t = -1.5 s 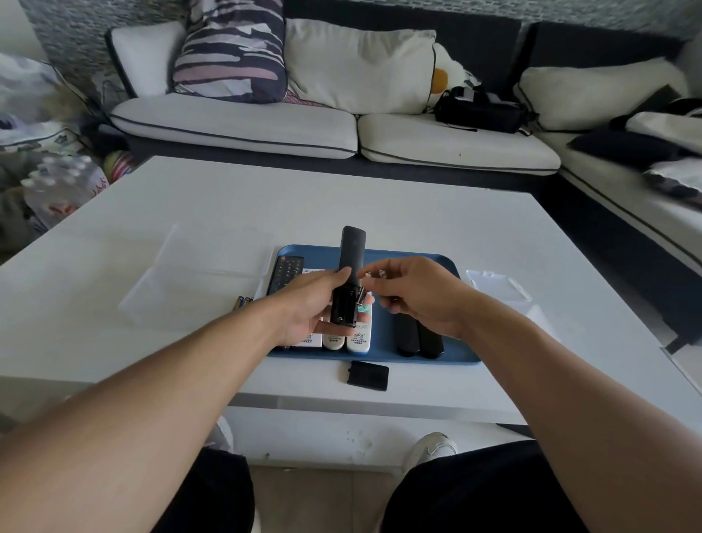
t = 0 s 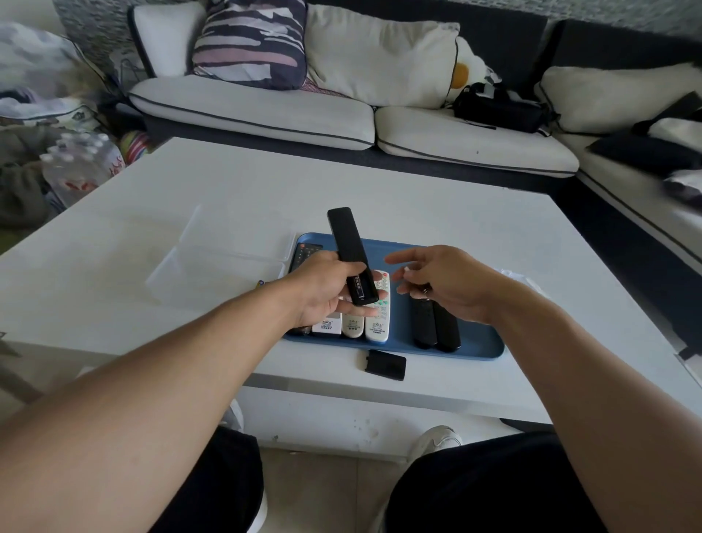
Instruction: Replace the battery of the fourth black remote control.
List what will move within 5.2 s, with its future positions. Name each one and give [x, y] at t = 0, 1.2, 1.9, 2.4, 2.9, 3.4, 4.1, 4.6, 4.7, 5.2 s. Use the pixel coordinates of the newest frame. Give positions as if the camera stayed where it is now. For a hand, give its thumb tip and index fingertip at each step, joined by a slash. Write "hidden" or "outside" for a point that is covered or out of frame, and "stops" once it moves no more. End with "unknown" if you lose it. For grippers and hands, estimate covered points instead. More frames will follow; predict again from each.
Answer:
flat black remote control: [352, 255] [346, 237] [343, 230] [355, 238] [376, 251] [360, 260] [356, 245] [373, 242] [373, 242] [385, 239]
short black battery cover: [386, 365] [386, 365] [386, 365] [386, 365] [386, 365] [385, 364] [398, 281] [390, 276] [390, 277] [407, 260]
small dark battery: [358, 289] [373, 267] [371, 261] [375, 272] [379, 284] [366, 291] [365, 272] hidden hidden hidden
small dark battery: [423, 289] [396, 245] [378, 254] [382, 267] [388, 280] [373, 287] [370, 267] hidden hidden hidden
left hand: [364, 266]/[372, 269] [368, 249]/[368, 249] [366, 246]/[370, 244] [376, 252]/[374, 251] [385, 268]/[385, 265] [370, 275]/[365, 269] [361, 247]/[367, 249] [385, 266]/[382, 250] [385, 264]/[382, 250] [394, 251]/[394, 263]
right hand: [406, 275]/[388, 267] [396, 246]/[398, 237] [384, 261]/[385, 258] [389, 275]/[401, 269] [388, 289]/[402, 288] [385, 382]/[398, 355] [395, 302]/[408, 282] [390, 277]/[401, 274] [390, 279]/[395, 283] [407, 260]/[413, 265]

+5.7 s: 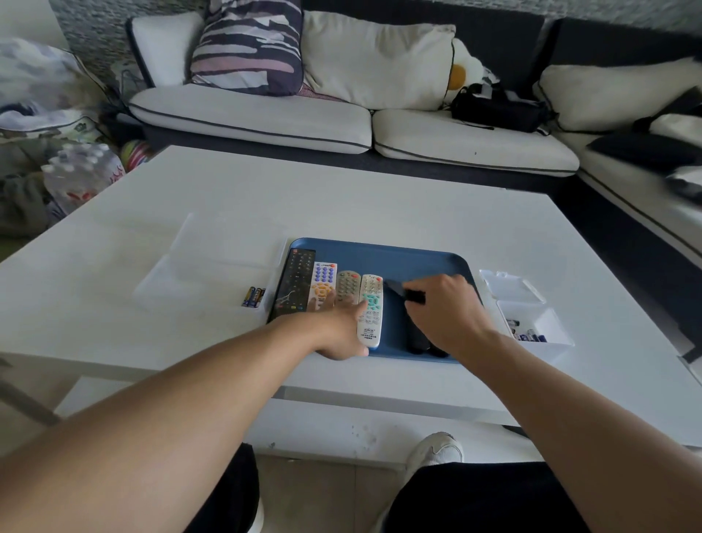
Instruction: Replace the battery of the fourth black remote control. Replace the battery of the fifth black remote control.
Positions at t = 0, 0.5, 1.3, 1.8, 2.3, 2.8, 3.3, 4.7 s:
flat black remote control: [410, 295] [395, 307] stops
rounded black remote control: [418, 339] [418, 339] [416, 316] [418, 295] [375, 245] [344, 232] [340, 240] [336, 239]
long black battery cover: hidden hidden hidden hidden hidden [371, 250] [369, 261] [363, 371]
left hand: [367, 348]/[362, 297] [370, 352]/[366, 304] [400, 362]/[408, 321] [426, 337]/[397, 286] [389, 271]/[381, 255] [360, 237]/[354, 238] [350, 231]/[347, 244] [332, 230]/[349, 234]
right hand: [422, 300]/[423, 308] [402, 337]/[384, 326] [411, 289]/[415, 279] [415, 263]/[422, 251] [406, 222]/[410, 231] [379, 246]/[372, 256] [365, 280]/[367, 257] [362, 298]/[366, 279]

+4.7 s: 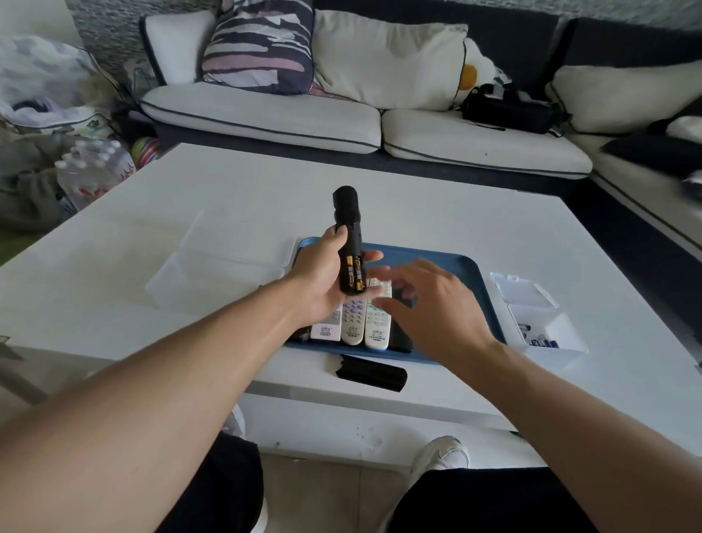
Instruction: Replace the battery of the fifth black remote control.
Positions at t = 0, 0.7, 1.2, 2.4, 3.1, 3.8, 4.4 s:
rounded black remote control: [349, 240] [354, 246] [366, 262] [368, 260] [367, 266] [386, 282] [398, 281]
pair of black and gold batteries: [354, 273] [363, 282] [365, 300] hidden hidden hidden [536, 325]
left hand: [343, 230]/[360, 235] [348, 236]/[369, 238] [365, 252]/[384, 254] [363, 250]/[381, 270] [360, 264]/[373, 275] [382, 268]/[397, 286] [393, 269]/[409, 285]
right hand: [373, 299]/[377, 280] [357, 299]/[352, 264] [355, 327]/[370, 280] [349, 298]/[341, 293] [361, 303]/[350, 297] [517, 294]/[520, 303] [546, 328]/[533, 321]

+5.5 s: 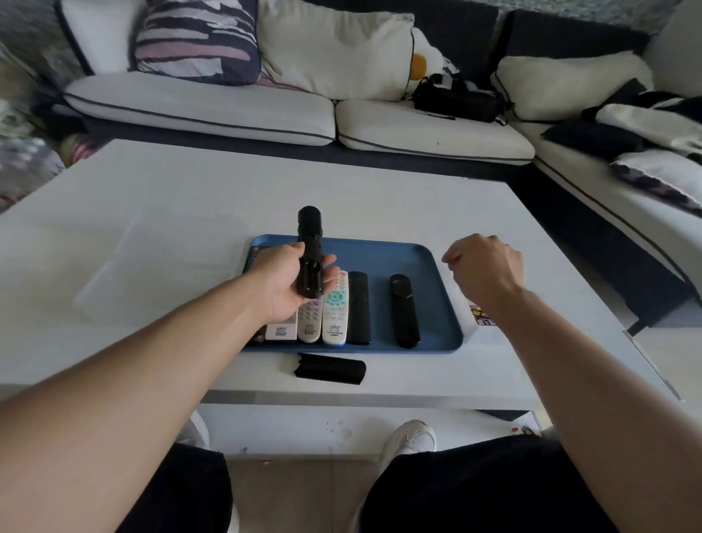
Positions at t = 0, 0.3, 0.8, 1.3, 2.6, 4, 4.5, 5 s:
rounded black remote control: [310, 252] [240, 243] [117, 259] [115, 265] [237, 251] [246, 238] [245, 233] [252, 242]
blue and orange battery: [203, 301] [203, 301] [203, 301] [185, 303] [244, 259] [278, 267] [282, 266] [278, 277]
blue and orange battery: [212, 301] [212, 301] [212, 301] hidden hidden [301, 253] [298, 252] [285, 269]
left hand: [301, 247]/[313, 249] [227, 241]/[245, 237] [105, 260]/[123, 251] [98, 269]/[118, 259] [228, 242]/[255, 248] [275, 248]/[271, 240] [277, 250]/[268, 235] [276, 259]/[275, 248]
right hand: [467, 259]/[445, 258] [327, 265]/[310, 271] [206, 282]/[196, 280] [193, 291]/[190, 296] [249, 246]/[255, 238] [291, 259]/[289, 253] [291, 258]/[303, 251] [284, 281]/[291, 263]

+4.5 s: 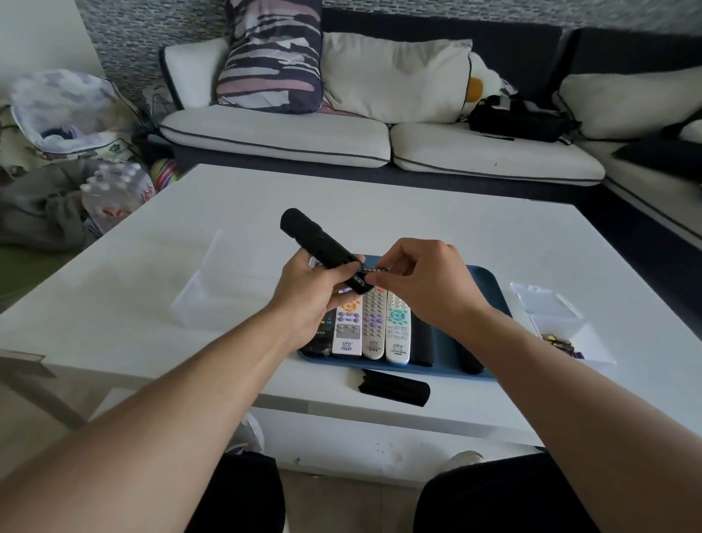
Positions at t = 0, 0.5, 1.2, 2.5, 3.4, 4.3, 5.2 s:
rounded black remote control: [327, 251] [330, 260] [347, 270] [335, 268] [382, 257] [466, 302] [442, 348]
long black battery cover: [395, 388] [395, 388] [395, 388] [374, 392] [384, 280] hidden hidden
rounded black remote control: [471, 360] [471, 360] [471, 360] [471, 360] [471, 360] [471, 360] [469, 334]
blue and orange battery: [358, 282] [353, 293] [359, 297] [352, 290] hidden hidden hidden
blue and orange battery: [374, 270] [361, 286] [369, 294] [357, 284] hidden hidden hidden
left hand: [355, 267]/[346, 254] [354, 276]/[352, 265] [354, 261]/[365, 272] [333, 258]/[346, 268] [380, 257]/[387, 260] [405, 361]/[403, 318] [416, 368]/[412, 326]
right hand: [369, 276]/[381, 270] [363, 298]/[369, 281] [368, 309]/[381, 301] [391, 391]/[391, 377] [406, 289]/[397, 295] [471, 314]/[460, 308] [461, 335]/[464, 336]

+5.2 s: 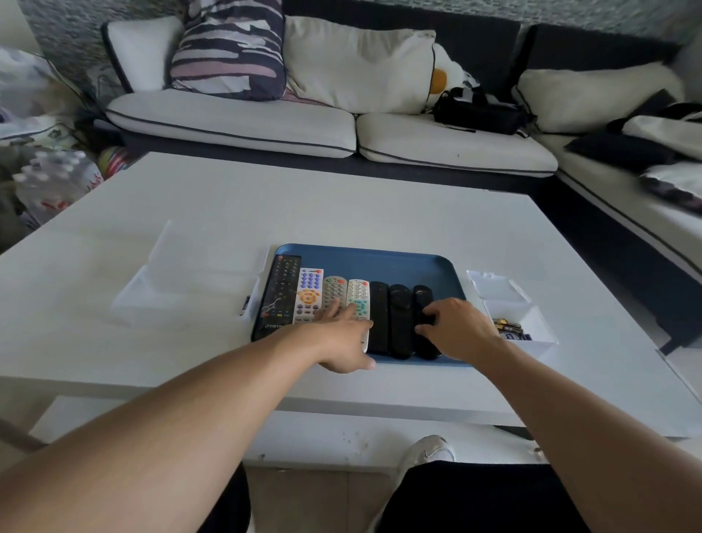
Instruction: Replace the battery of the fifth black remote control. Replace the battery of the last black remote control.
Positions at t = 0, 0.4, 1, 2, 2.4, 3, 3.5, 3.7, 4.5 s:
rounded black remote control: [424, 321] [433, 305] [345, 245] [300, 244] [311, 257] [307, 270] [307, 273] [305, 277] [270, 259]
long black battery cover: hidden hidden [382, 262] [336, 271] [342, 280] [335, 288] [333, 290] [328, 297] [315, 274]
left hand: [373, 357]/[371, 315] [376, 349]/[369, 303] [351, 232]/[349, 246] [320, 240]/[318, 224] [327, 249]/[331, 237] [320, 261]/[321, 253] [319, 263]/[317, 254] [320, 269]/[314, 254] [276, 241]/[273, 245]
right hand: [419, 323]/[423, 323] [443, 326]/[449, 313] [372, 248]/[378, 251] [337, 222]/[330, 222] [335, 238]/[323, 247] [324, 251]/[314, 262] [325, 254]/[314, 267] [327, 258]/[315, 267] [318, 297]/[317, 272]

